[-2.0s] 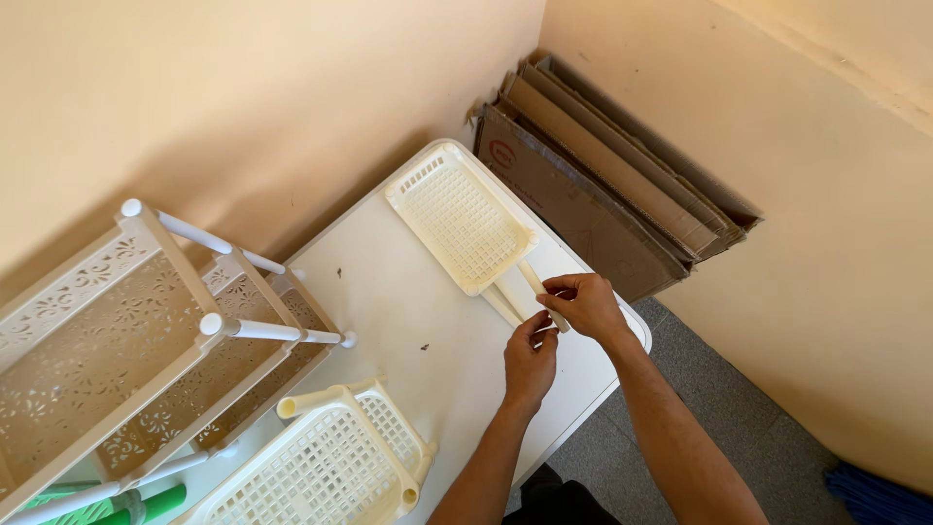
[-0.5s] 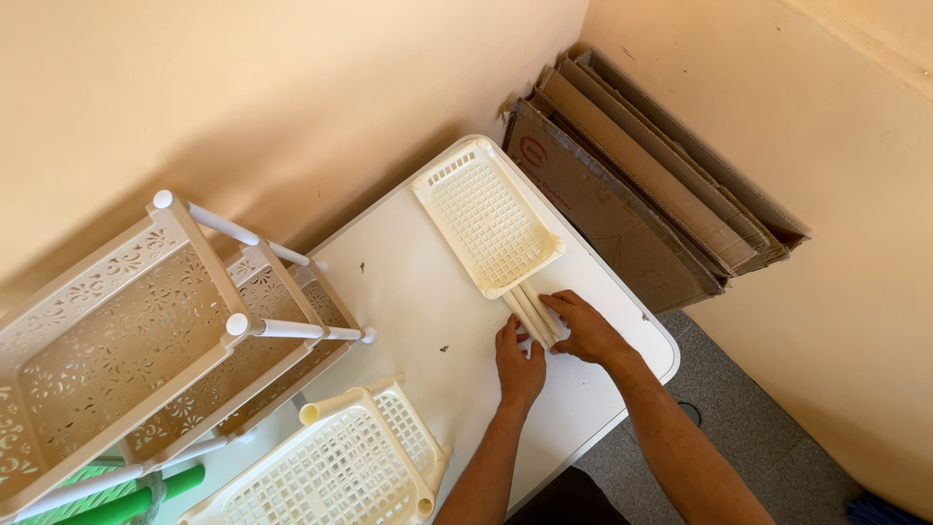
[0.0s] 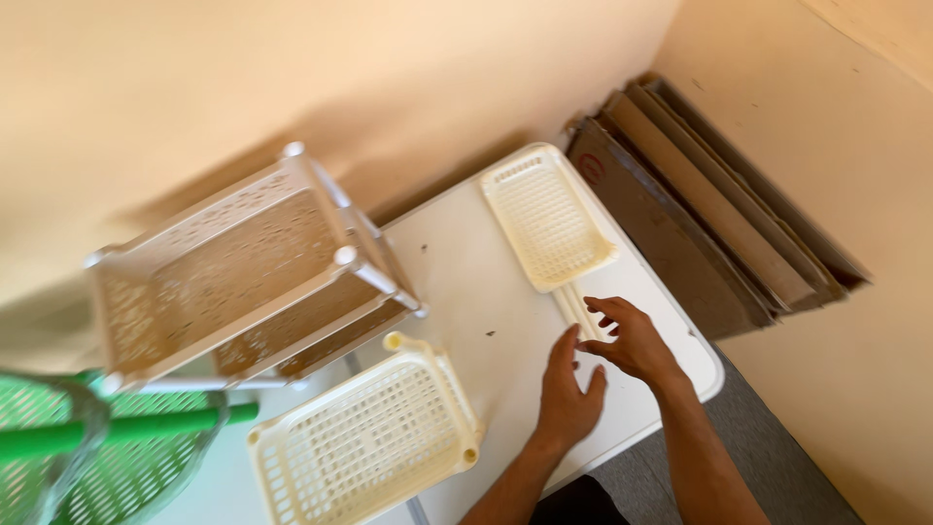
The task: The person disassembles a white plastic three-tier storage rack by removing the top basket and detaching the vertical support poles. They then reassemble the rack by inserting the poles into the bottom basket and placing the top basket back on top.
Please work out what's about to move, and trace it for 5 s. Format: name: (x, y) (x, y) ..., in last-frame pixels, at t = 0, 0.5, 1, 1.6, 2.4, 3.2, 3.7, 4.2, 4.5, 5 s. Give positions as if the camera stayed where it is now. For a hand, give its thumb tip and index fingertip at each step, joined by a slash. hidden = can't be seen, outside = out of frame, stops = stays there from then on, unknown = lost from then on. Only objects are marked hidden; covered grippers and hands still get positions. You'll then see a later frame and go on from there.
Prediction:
cream plastic pole: (410, 346) (410, 346) (406, 338) (407, 338) (411, 340) (413, 328) (414, 326) (406, 314) (375, 316) (362, 332)
left hand: (598, 370)/(573, 327) (413, 427)/(389, 382) (425, 355)/(407, 334) (422, 348)/(415, 340) (427, 350)/(414, 341) (428, 344)/(416, 338) (426, 348)/(420, 339) (413, 355)/(398, 336) (376, 380)/(378, 350) (361, 401)/(367, 365)
right hand: (580, 347)/(583, 299) (440, 378)/(433, 342) (392, 352)/(413, 318) (393, 348)/(400, 331) (392, 363)/(390, 328) (401, 353)/(409, 336) (398, 360)/(408, 333) (401, 342)/(396, 310) (382, 335)/(379, 292) (366, 357)/(361, 301)

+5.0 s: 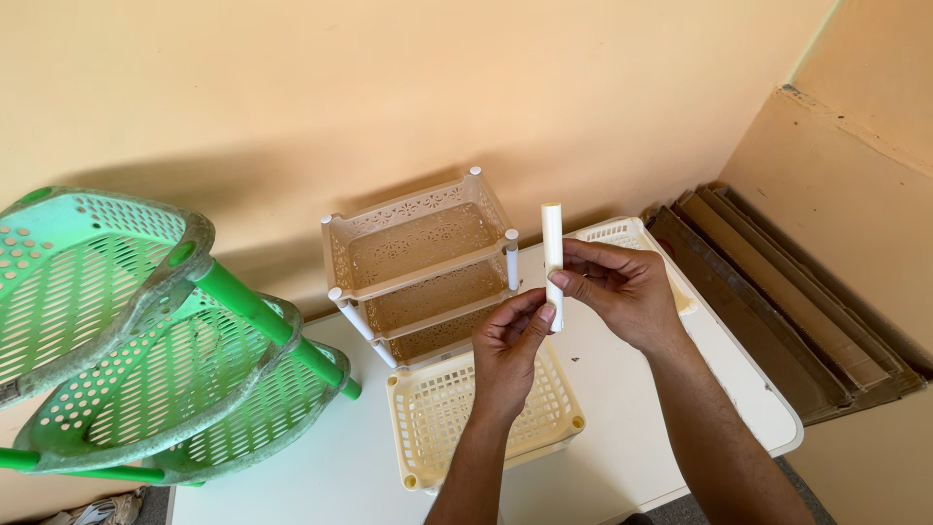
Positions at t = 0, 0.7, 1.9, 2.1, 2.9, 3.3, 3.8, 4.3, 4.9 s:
cream plastic pole: (553, 268) (687, 288) (680, 364) (676, 364) stops
left hand: (549, 311)/(551, 293) (670, 327)/(672, 314) (706, 396)/(694, 383) (705, 394)/(692, 380) (707, 393)/(699, 371) (552, 414)/(549, 387) (381, 478)/(377, 454) (413, 505)/(404, 481) (439, 487)/(418, 473)
right hand: (562, 277)/(562, 244) (691, 308)/(691, 284) (687, 369)/(690, 365) (681, 368)/(685, 365) (673, 348)/(678, 341) (542, 352)/(539, 340) (451, 428)/(447, 408) (414, 511)/(388, 490) (422, 505)/(390, 494)

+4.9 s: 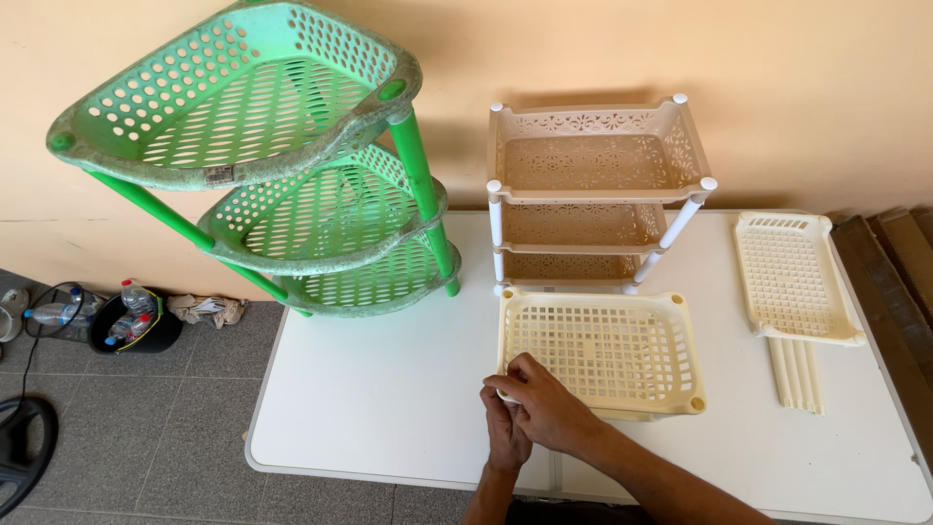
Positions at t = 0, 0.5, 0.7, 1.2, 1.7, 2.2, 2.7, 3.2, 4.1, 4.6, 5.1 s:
cream lattice basket tray: (601, 351) (604, 359) (603, 358) (603, 359) (593, 353) (584, 342) (583, 350) (589, 348) (594, 351) (603, 347) (603, 345)
left hand: (524, 398)/(507, 378) (521, 396)/(511, 380) (518, 405)/(502, 384) (621, 454)/(618, 432) (676, 419)/(683, 397) (672, 410)/(686, 402) (676, 414)/(690, 401) (684, 425)/(686, 394) (466, 309)/(477, 297) (501, 293)/(515, 281) (504, 289)/(531, 279)
right hand: (513, 406)/(487, 385) (512, 408)/(490, 385) (516, 414)/(490, 386) (657, 437)/(653, 395) (686, 417)/(674, 385) (677, 412)/(670, 393) (685, 423)/(682, 401) (687, 419)/(678, 390) (518, 294)/(517, 279) (501, 295)/(521, 295) (497, 291)/(504, 284)

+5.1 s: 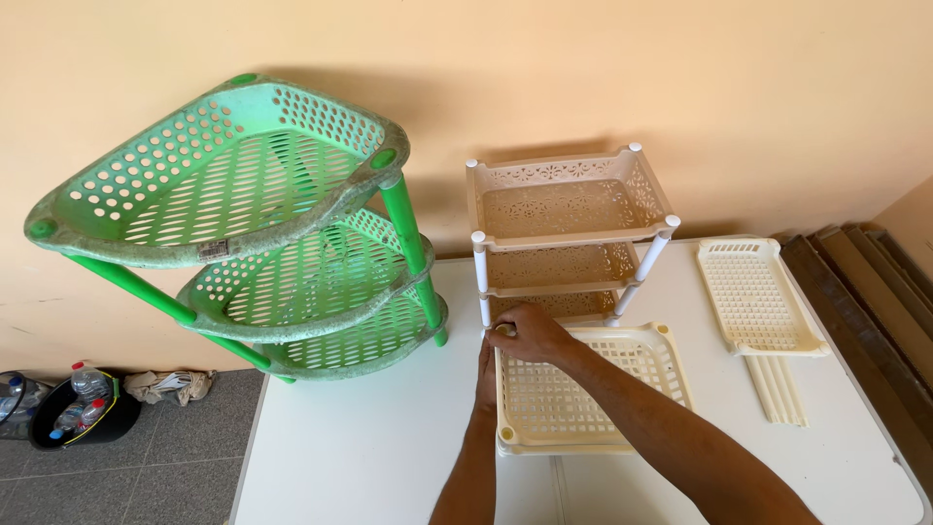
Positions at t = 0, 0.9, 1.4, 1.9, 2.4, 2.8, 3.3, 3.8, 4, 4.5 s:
cream lattice basket tray: (595, 385) (591, 390) (576, 393) (577, 392) (574, 391) (576, 392) (570, 395) (607, 403) (594, 399) (610, 388)
left hand: (494, 337)/(518, 326) (675, 321)/(656, 314) (664, 355)/(648, 344) (659, 352)/(651, 347) (663, 359)/(644, 349) (666, 360)/(651, 348) (661, 370)/(639, 345) (686, 352)/(677, 346) (683, 345)/(674, 342) (700, 325)/(690, 315)
right hand: (488, 340)/(493, 333) (664, 353)/(664, 329) (654, 358)/(647, 339) (653, 355)/(646, 340) (656, 356)/(646, 344) (659, 357)/(648, 346) (647, 361)/(645, 357) (659, 346)/(652, 337) (663, 344)/(654, 335) (695, 382)/(672, 379)

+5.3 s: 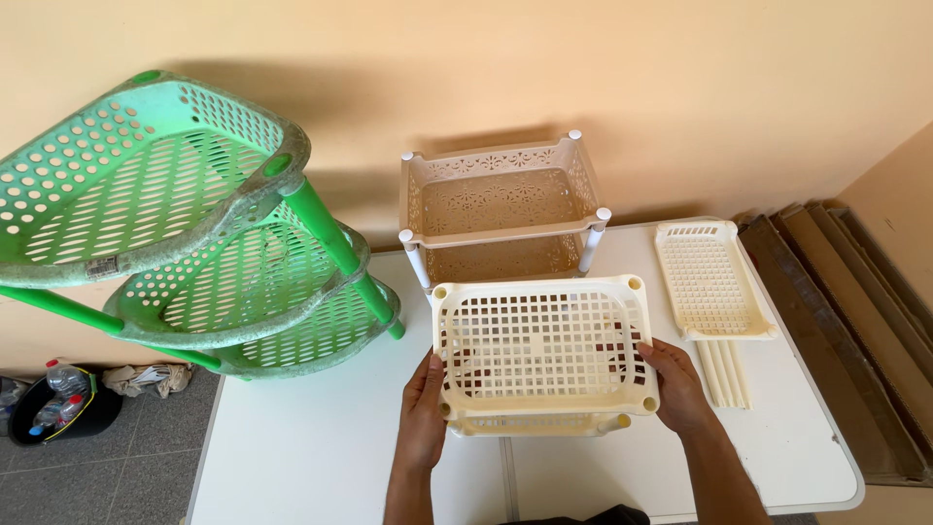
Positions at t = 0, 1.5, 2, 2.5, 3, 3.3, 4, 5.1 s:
cream lattice basket tray: (541, 347) (538, 211) (538, 247) (513, 250) (539, 246) (585, 212) (630, 174) (567, 140)
left hand: (433, 360)/(454, 344) (413, 212)/(421, 193) (446, 189)/(478, 188) (494, 152)/(540, 148) (488, 159)/(522, 154) (453, 177)/(464, 156) (566, 303)/(541, 245) (444, 210)/(433, 177)
right hand: (647, 348)/(622, 341) (657, 250)/(645, 212) (578, 340)/(622, 265) (462, 388)/(542, 305) (499, 378)/(578, 295) (682, 281)/(710, 231) (716, 144)/(689, 141) (692, 151)/(685, 137)

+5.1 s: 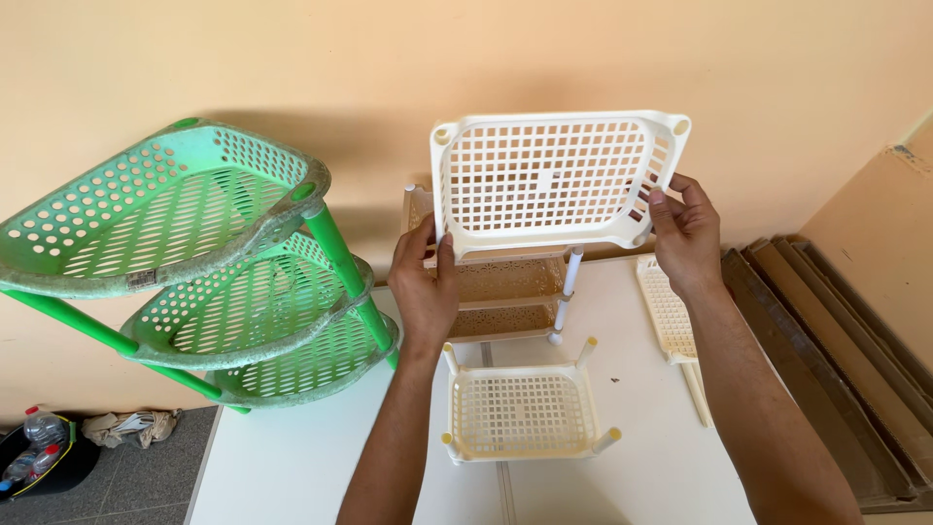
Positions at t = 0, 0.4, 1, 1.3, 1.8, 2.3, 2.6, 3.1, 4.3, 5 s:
cream lattice basket tray: (551, 181) (542, 196) (553, 209) (587, 211) (766, 259) (724, 296) (700, 311) (697, 313) (660, 318) (660, 318)
left hand: (446, 239)/(438, 210) (432, 231)/(434, 214) (411, 212)/(447, 228) (453, 200)/(479, 219) (652, 198)/(652, 200) (655, 248)/(662, 229) (637, 271)/(642, 255) (640, 277)/(639, 253) (435, 414)/(432, 385) (447, 477)/(446, 450)
right hand: (655, 192)/(650, 181) (665, 182)/(646, 185) (684, 172)/(651, 197) (728, 209)/(698, 219) (868, 333)/(856, 329) (746, 360)/(747, 364) (717, 362)/(720, 371) (708, 366)/(712, 378) (519, 441)/(526, 433) (424, 475)/(442, 457)

